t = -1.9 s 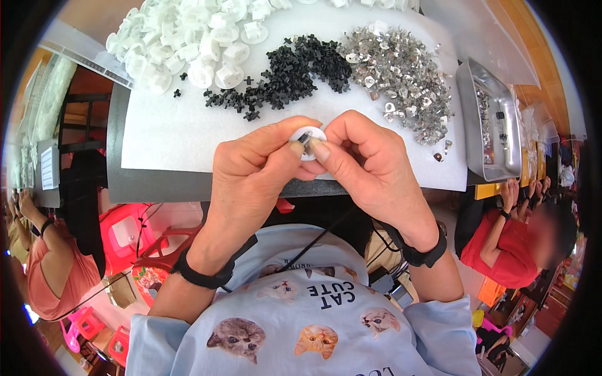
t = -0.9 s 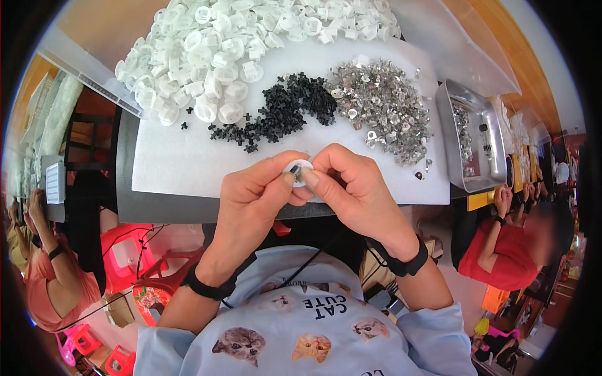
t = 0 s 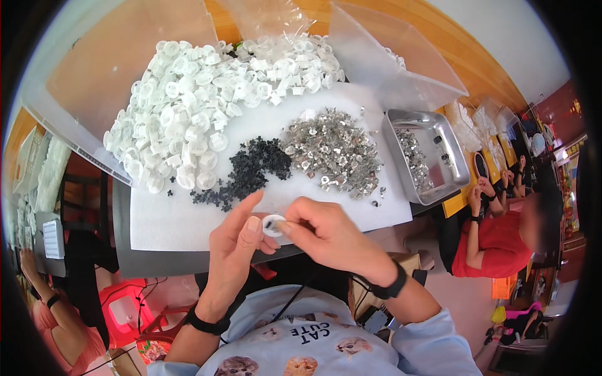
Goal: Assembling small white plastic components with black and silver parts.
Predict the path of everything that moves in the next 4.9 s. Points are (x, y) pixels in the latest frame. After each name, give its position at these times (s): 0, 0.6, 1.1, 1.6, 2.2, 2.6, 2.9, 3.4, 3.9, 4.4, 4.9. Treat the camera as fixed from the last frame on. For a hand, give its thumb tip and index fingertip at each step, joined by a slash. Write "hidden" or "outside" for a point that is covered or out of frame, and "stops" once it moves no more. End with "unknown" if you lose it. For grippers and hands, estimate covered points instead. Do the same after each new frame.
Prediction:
white round plastic housing: hidden hidden hidden (247, 193) (253, 200) (238, 203) (261, 217) stops
small silver metal clip: hidden hidden hidden hidden hidden (324, 181) (324, 182) (324, 184) (311, 196) (260, 220) (258, 221)
left hand: (260, 221)/(269, 204) (269, 223)/(277, 212) (267, 223)/(278, 214) (228, 197)/(248, 183) (240, 205)/(253, 181) (217, 198)/(238, 183) (239, 208)/(261, 203) (244, 212)/(262, 208) (240, 213)/(259, 206) stops
right hand: (287, 228)/(298, 230) (371, 57)/(370, 42) (277, 101)/(284, 99) (273, 211)/(259, 192) (300, 204)/(293, 196) (344, 176)/(340, 169) (340, 191)/(334, 182) (333, 187)/(332, 180) (321, 197)/(320, 194) (272, 223)/(271, 224) (270, 225)/(263, 223)

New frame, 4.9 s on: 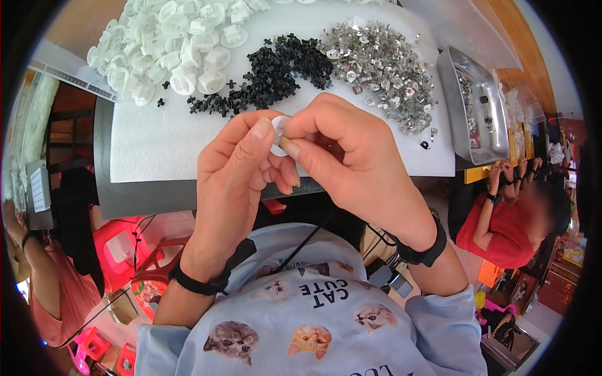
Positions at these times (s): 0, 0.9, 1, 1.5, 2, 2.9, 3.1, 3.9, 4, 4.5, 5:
white round plastic housing: (279, 136) (280, 133) (280, 132) (275, 128) (274, 129) (270, 129) (272, 132) (215, 122) (214, 121) (236, 121) (243, 129)
small silver metal clip: (281, 139) (281, 134) (281, 133) hidden hidden hidden (271, 134) (218, 122) (217, 122) (238, 123) (245, 131)
small black cross-shaped piece: hidden hidden hidden hidden hidden hidden hidden (297, 101) (302, 109) (302, 109) (297, 115)
left hand: (254, 122)/(284, 117) (255, 123)/(283, 115) (255, 123)/(283, 115) (263, 136)/(274, 114) (267, 140)/(275, 116) (264, 140)/(270, 116) (248, 130)/(271, 113) (180, 121)/(215, 100) (183, 121)/(214, 103) (205, 117)/(236, 102) (205, 119)/(249, 110)
right hand: (299, 146)/(289, 142) (306, 160)/(297, 143) (303, 158)/(297, 142) (293, 144)/(289, 139) (289, 144)/(285, 144) (282, 146)/(277, 144) (306, 143)/(296, 136) (332, 97)/(313, 84) (349, 100)/(331, 89) (327, 111)/(312, 101) (318, 116)/(320, 113)

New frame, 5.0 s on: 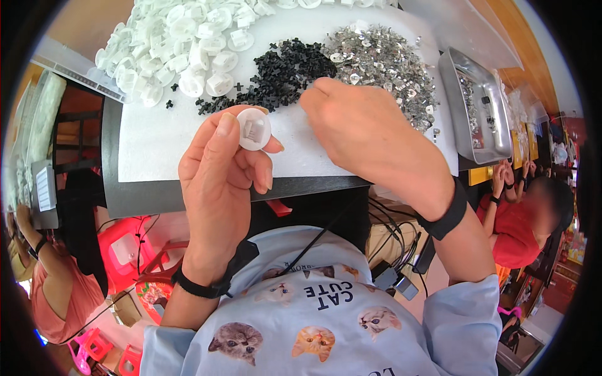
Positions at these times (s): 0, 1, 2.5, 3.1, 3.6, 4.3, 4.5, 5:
white round plastic housing: (252, 129) (292, 150) (285, 145) (282, 148) (276, 145) (279, 143) (280, 143) (292, 155)
small silver metal clip: (253, 131) (292, 152) (285, 148) (281, 149) (276, 146) (279, 145) (281, 146) (291, 158)
small black cross-shaped piece: (304, 116) (291, 131) hidden hidden (273, 133) (275, 132) (277, 132) (288, 147)
left hand: (215, 118)/(257, 111) (257, 112)/(297, 154) (248, 121)/(288, 157) (248, 125)/(283, 164) (243, 120)/(280, 157) (253, 123)/(283, 157) (247, 120)/(279, 153) (267, 139)/(298, 138)
right hand: (324, 117)/(326, 115) (297, 123)/(307, 131) (274, 127)/(286, 121) (271, 141)/(276, 137) (301, 141)/(286, 128) (315, 142)/(285, 128) (310, 138)/(292, 121) (302, 149)/(314, 163)

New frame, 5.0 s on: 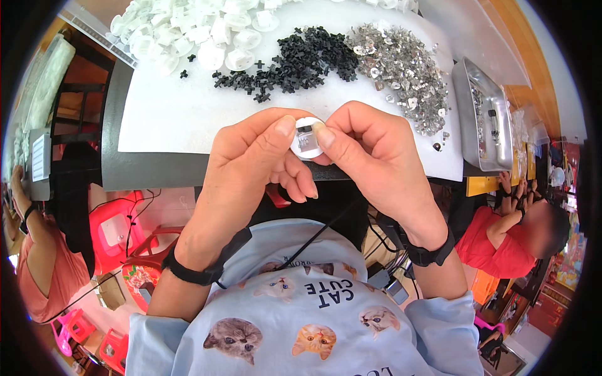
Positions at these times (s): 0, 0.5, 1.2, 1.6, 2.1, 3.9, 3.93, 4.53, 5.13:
white round plastic housing: (308, 137) (307, 147) (309, 142) (310, 146) (319, 145) (316, 142) (318, 142) (307, 154) (417, 135)
small silver metal clip: (307, 141) (307, 151) (309, 145) (311, 149) (319, 149) (317, 145) (319, 144) hidden hidden
small black cross-shaped piece: (305, 129) (306, 141) (307, 136) (308, 139) (317, 138) (315, 134) (316, 135) (358, 131) (414, 128)
left hand: (286, 117)/(314, 122) (293, 142)/(314, 135) (300, 136)/(315, 132) (298, 143)/(319, 135) (308, 142)/(322, 132) (305, 136)/(320, 126) (306, 139)/(321, 130) (300, 148)/(315, 145) (305, 132)/(317, 121)
right hand: (319, 132)/(328, 149) (323, 146)/(335, 159) (321, 143)/(332, 153) (327, 142)/(334, 152) (331, 141)/(336, 149) (331, 136)/(336, 149) (331, 138)/(336, 150) (317, 148)/(325, 155) (441, 125)/(440, 130)

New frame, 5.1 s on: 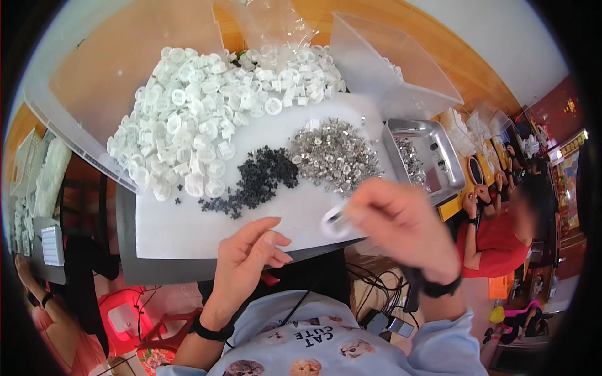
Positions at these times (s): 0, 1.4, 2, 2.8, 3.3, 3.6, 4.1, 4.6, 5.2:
white round plastic housing: hidden hidden hidden hidden hidden (271, 212) (276, 222) (277, 225) (279, 226)
heap of white plastic housings: (198, 108) (195, 121) (194, 122) (207, 128) stops
left hand: (269, 234)/(278, 220) (189, 218)/(195, 201) (217, 227)/(222, 204) (237, 234)/(250, 221) (263, 240)/(278, 231) (250, 217)/(267, 201) (265, 226)/(275, 208) (256, 221)/(268, 217) (269, 232)/(279, 211)
right hand: (351, 210)/(354, 211) (190, 137)/(192, 111) (211, 139)/(215, 114) (278, 107)/(277, 99) (291, 125)/(303, 123) (273, 207)/(282, 204) (284, 212)/(288, 221) (284, 221)/(284, 220) (320, 218)/(318, 210)

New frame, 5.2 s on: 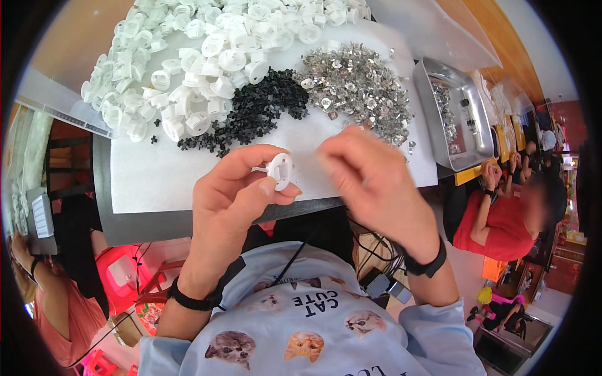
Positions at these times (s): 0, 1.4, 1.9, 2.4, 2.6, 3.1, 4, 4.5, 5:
small silver metal clip: hidden (292, 165) (279, 168) (280, 169) (278, 164) (281, 164) (280, 166) (283, 165) hidden
left hand: (266, 180)/(281, 151) (266, 173)/(281, 149) (265, 171)/(281, 150) (260, 168)/(280, 150) (259, 165)/(279, 148) (262, 164)/(281, 149) (258, 165)/(276, 148) (268, 171)/(279, 149) (273, 177)/(272, 145)
right hand: (334, 165)/(333, 153) (311, 163)/(310, 159) (295, 168)/(294, 163) (305, 180)/(296, 166) (305, 174)/(294, 161) (318, 173)/(288, 157) (311, 175)/(295, 164) (305, 177)/(292, 163) (295, 169)/(291, 164)

